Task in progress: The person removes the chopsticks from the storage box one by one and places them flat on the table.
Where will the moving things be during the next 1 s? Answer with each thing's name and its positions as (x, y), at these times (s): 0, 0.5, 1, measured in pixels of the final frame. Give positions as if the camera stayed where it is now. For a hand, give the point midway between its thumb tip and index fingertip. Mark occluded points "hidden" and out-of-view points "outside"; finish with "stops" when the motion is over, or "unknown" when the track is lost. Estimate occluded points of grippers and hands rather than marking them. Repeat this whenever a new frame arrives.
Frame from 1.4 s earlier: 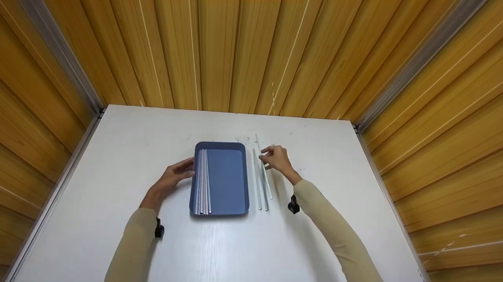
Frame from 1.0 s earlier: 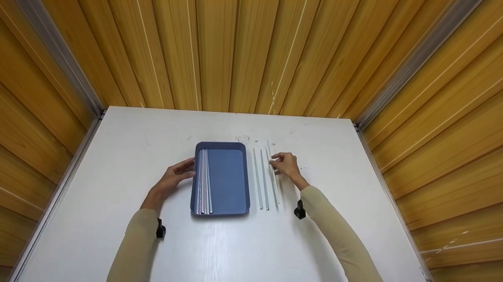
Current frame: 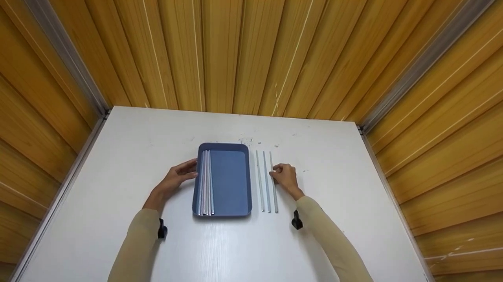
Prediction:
right hand: (276, 173) (278, 168) (268, 151)

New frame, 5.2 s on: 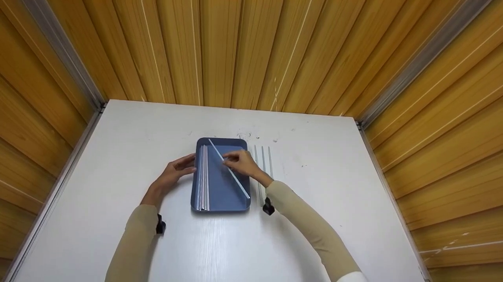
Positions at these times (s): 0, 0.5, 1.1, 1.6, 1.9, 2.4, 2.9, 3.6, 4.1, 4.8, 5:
light blue chopstick: (229, 168) (243, 168) (259, 167) (271, 170) (274, 174) (278, 175) stops
right hand: (227, 162) (241, 160) (259, 159) (272, 162) (277, 166) (280, 168) (281, 169) (282, 162) (258, 148) (221, 166) (216, 169)

